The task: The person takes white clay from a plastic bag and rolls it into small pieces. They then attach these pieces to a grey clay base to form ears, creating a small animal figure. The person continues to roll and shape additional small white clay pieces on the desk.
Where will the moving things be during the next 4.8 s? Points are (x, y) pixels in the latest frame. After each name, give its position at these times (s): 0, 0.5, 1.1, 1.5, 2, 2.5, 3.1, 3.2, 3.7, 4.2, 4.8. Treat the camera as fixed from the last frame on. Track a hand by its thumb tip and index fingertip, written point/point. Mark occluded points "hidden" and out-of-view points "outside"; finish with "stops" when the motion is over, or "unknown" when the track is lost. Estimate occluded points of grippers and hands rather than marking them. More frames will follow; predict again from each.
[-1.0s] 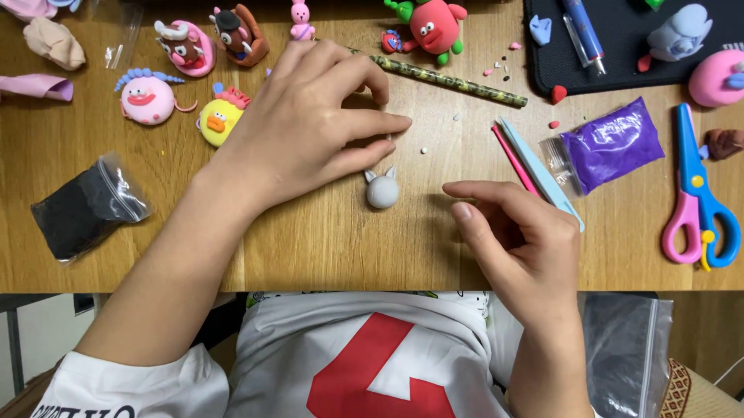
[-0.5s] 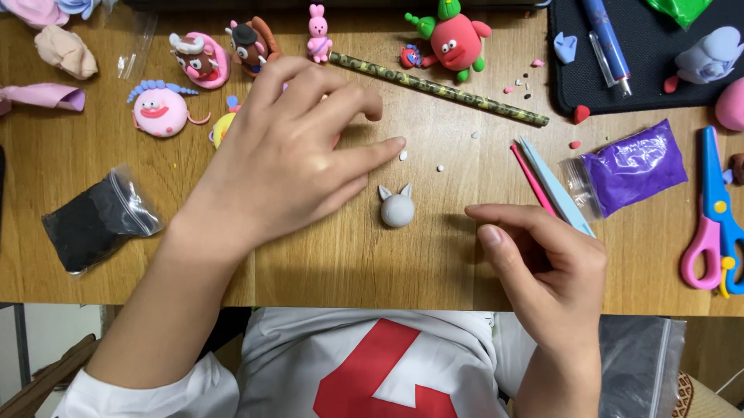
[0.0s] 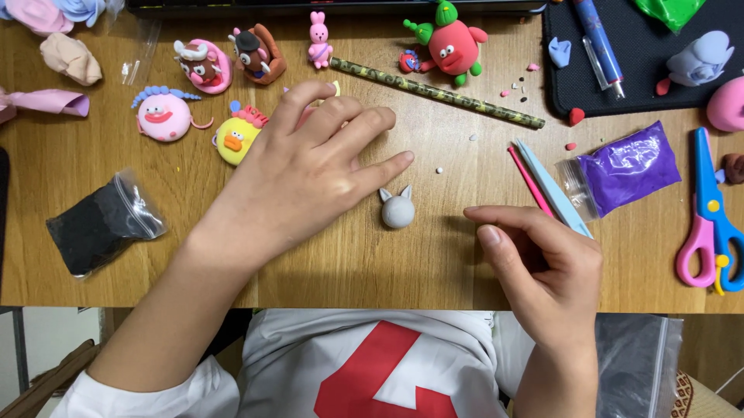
small flattened white clay piece: hidden hidden hidden (398, 162) (398, 159) (391, 167) (410, 194) (414, 200) (437, 233) (446, 312) (452, 307)
left hand: (378, 161)/(401, 159) (370, 143)/(410, 148) (398, 144)/(389, 146) (400, 144)/(390, 146) (403, 160)/(397, 149) (391, 163)/(384, 156) (390, 165)/(386, 160) (389, 163)/(381, 160) (422, 240)/(428, 232) (430, 315)/(441, 307) (427, 322)/(443, 308)
right hand: (486, 226)/(475, 216) (486, 228)/(473, 217) (480, 230)/(473, 218) (479, 232)/(472, 221) (479, 232)/(472, 221) (477, 233)/(471, 222) (479, 231)/(470, 220) (480, 231)/(470, 220) (469, 261)/(477, 225) (440, 319)/(451, 299) (452, 313)/(463, 295)

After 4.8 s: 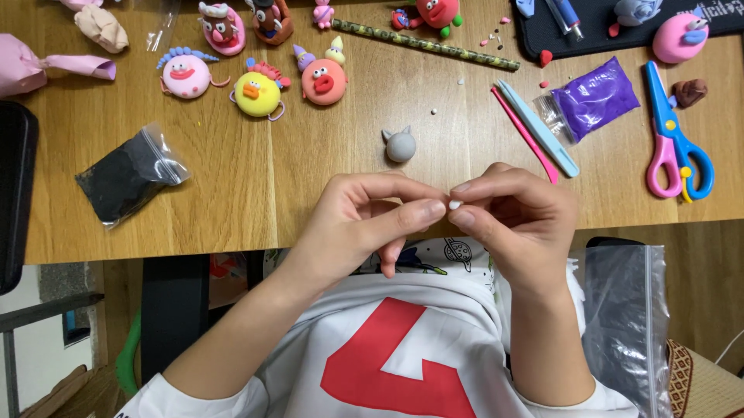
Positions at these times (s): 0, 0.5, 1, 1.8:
left hand: (434, 210)/(446, 206) (436, 212)/(442, 211) (438, 215)/(444, 212) (442, 203)/(445, 185)
right hand: (455, 211)/(463, 196) (450, 213)/(445, 195) (448, 218)/(447, 200) (455, 203)/(460, 193)

